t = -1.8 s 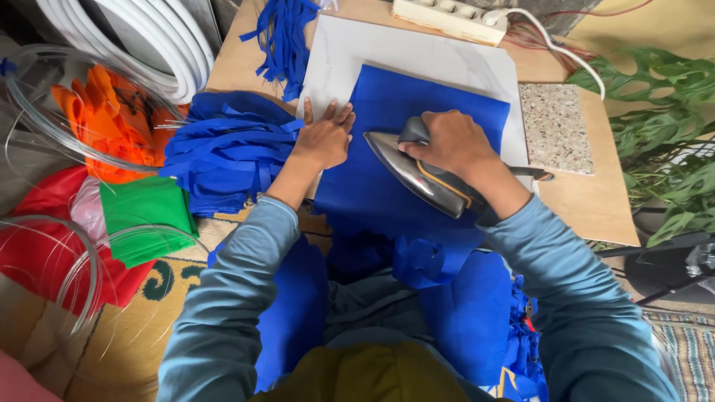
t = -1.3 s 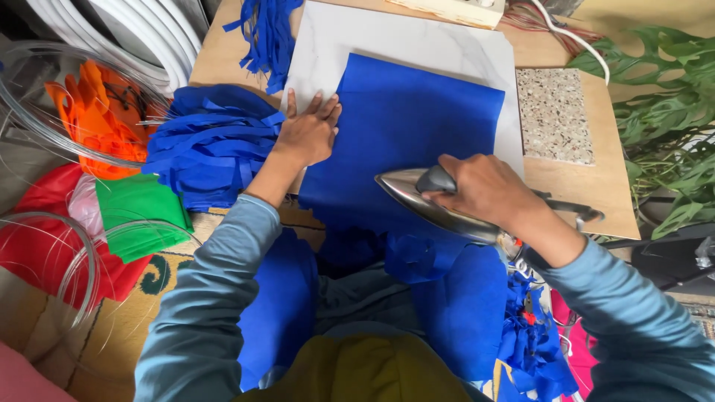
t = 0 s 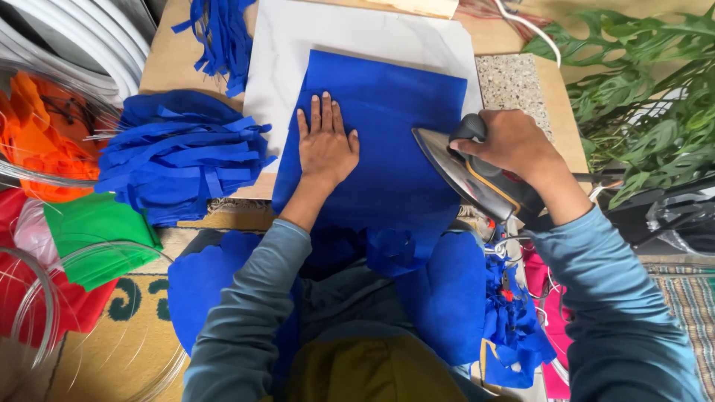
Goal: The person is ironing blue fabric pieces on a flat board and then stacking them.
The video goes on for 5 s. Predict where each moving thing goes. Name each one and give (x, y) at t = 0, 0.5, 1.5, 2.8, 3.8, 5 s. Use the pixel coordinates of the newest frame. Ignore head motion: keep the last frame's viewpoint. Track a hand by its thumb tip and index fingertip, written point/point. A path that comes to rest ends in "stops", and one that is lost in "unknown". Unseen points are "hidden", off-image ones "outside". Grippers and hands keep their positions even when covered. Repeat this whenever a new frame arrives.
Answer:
grey electric iron: (480, 173) (411, 133) (446, 122) (533, 105) (527, 113) (527, 113)
blue scalloped fabric petal: (369, 136) (369, 136) (369, 136) (394, 131) (305, 104) (221, 281)
left hand: (353, 132)/(334, 104) (372, 158)/(345, 128) (375, 160)/(347, 129) (369, 113)/(355, 91) (233, 147)/(230, 151) (166, 349)/(155, 353)
right hand: (456, 145)/(479, 135) (386, 107)/(407, 89) (428, 93)/(456, 80) (530, 75)/(563, 72) (385, 110)/(391, 103) (375, 246)/(368, 232)

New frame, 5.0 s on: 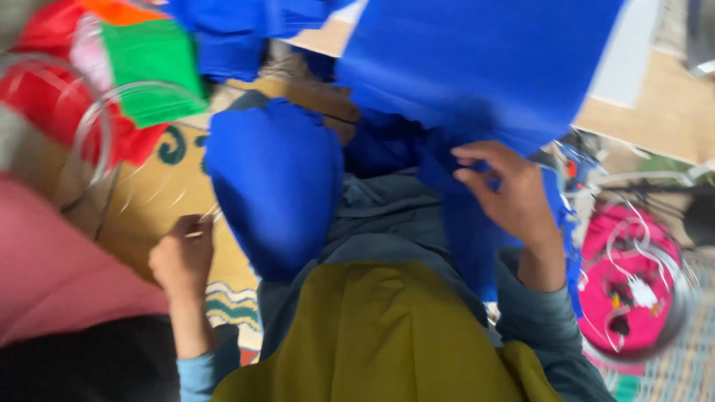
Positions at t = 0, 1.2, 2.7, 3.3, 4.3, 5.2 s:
large blue fabric sheet: (475, 56) (475, 56) (482, 75) (490, 56) (515, 31) (503, 39)
blue scalloped fabric petal: (480, 240) (640, 286) (568, 275) (545, 274) (545, 260) outside
left hand: (208, 220)/(197, 221) (463, 195)/(482, 140) outside outside (487, 121)/(482, 115) (461, 45)/(470, 23)
right hand: (457, 171)/(455, 151) outside (659, 272)/(668, 248) (618, 276)/(632, 253) (617, 253)/(625, 233) outside

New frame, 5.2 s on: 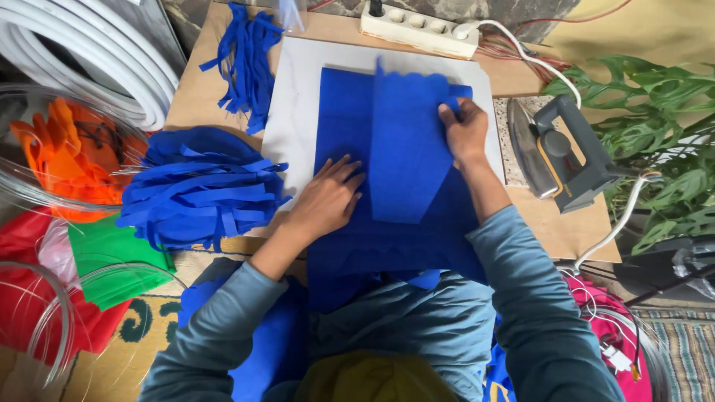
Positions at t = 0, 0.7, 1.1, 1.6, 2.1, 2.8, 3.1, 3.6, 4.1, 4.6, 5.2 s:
grey electric iron: (557, 152) (543, 153) (564, 155) (450, 147) (382, 159) (406, 147) (409, 134) (442, 164) (458, 156) (414, 163) (423, 200)
blue scalloped fabric petal: (409, 143) (383, 152) stops
left hand: (358, 195)/(362, 178) (380, 211)/(377, 177) (373, 216)/(373, 186) (352, 217)/(356, 196) (349, 212)/(355, 201) (364, 159)/(347, 130) (364, 163)/(356, 136) (376, 142)/(362, 116) (376, 142)/(363, 116) (355, 115)/(347, 97) (349, 141)/(349, 111)
right hand: (442, 106)/(443, 106) (550, 129)/(579, 119) (565, 122)/(591, 121) (447, 117)/(458, 92) (374, 144)/(397, 122) (395, 122)/(418, 104) (402, 106)/(427, 94) (432, 137)/(460, 124) (450, 126)/(481, 118) (404, 132)/(435, 121) (417, 172)/(444, 157)

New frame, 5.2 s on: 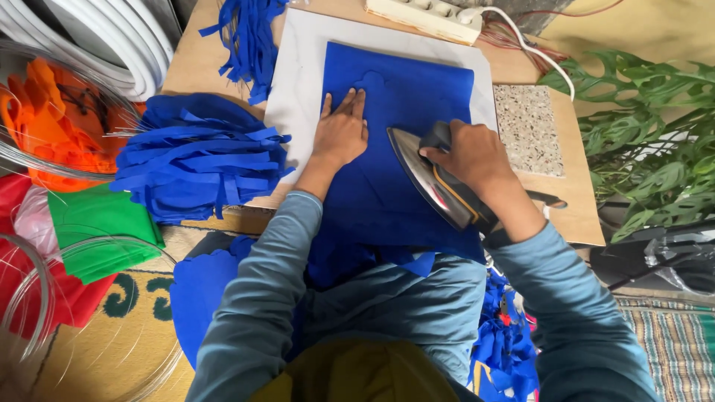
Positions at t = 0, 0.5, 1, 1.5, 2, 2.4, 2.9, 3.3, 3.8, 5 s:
grey electric iron: (442, 176) (422, 177) (414, 189) (445, 220) (546, 233) (583, 239) (582, 263) (579, 260) (477, 175) (429, 177)
blue scalloped fabric petal: (391, 134) (391, 134) (391, 134) (391, 134) (391, 126) (357, 54) (410, 134) (409, 140) (399, 136) (399, 136)
left hand: (361, 122)/(361, 92) (360, 91)/(359, 89) (357, 117)/(361, 98) (363, 121)/(363, 94) (358, 93)/(342, 87) outside (442, 94)/(433, 99) (451, 97)/(425, 108) (372, 199)/(372, 189) (373, 207)/(372, 190)
right hand: (431, 152)/(456, 139) (409, 163)/(430, 144) (398, 181)/(414, 167) (433, 214)/(445, 197) (543, 223)/(551, 205) (590, 232)/(612, 216) (591, 257)/(606, 237) (587, 253)/(603, 235) (459, 153)/(488, 141) (416, 160)/(444, 148)

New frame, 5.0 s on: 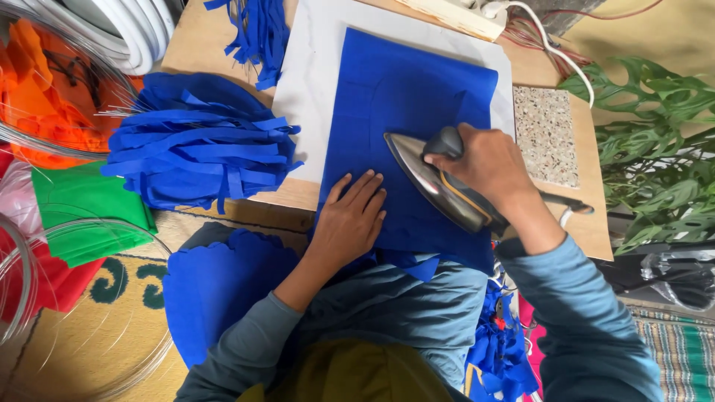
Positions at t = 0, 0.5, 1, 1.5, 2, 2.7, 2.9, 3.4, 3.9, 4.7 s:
grey electric iron: (445, 179) (482, 184) (487, 170) (482, 143) (489, 129) (466, 155) (425, 162) (424, 119) (448, 116) (466, 108)
left hand: (384, 208)/(384, 190) (404, 188)/(395, 178) (420, 162)/(402, 127) (419, 162)/(401, 126) (420, 161)/(401, 126) (360, 185)/(369, 173) (366, 199)/(376, 174) (380, 185)/(379, 171) (394, 147)/(380, 114) (397, 146)/(382, 114)
right hand: (433, 160)/(463, 149) (468, 157)/(498, 151) (474, 144)/(507, 140) (475, 111)/(507, 111) (484, 95)/(518, 95) (451, 131)/(479, 119) (412, 141)/(433, 126) (410, 91)/(435, 78) (436, 91)/(464, 79) (456, 75)/(489, 69)

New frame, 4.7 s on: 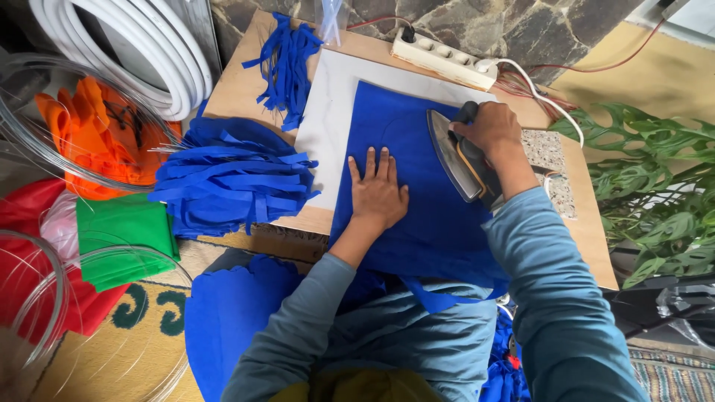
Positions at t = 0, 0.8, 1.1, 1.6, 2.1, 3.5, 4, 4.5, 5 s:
grey electric iron: (464, 154) (488, 167) (488, 183) (465, 214) (459, 235) (414, 200) (433, 228) (459, 247) (459, 208)
left hand: (403, 187)/(390, 160) (419, 172)/(407, 145) (402, 157)/(395, 136) (381, 171)/(383, 152) (380, 174)/(381, 157) (352, 200)/(349, 166) (365, 175)/(374, 152) (379, 180)/(388, 164) (384, 199)/(375, 175)
right hand: (453, 127)/(481, 121) (479, 140)/(508, 137) (476, 158)/(501, 152) (450, 200)/(472, 186) (457, 239)/(460, 214) (397, 180)/(419, 169) (423, 223)/(435, 208) (459, 257)/(463, 232) (445, 188)/(472, 179)

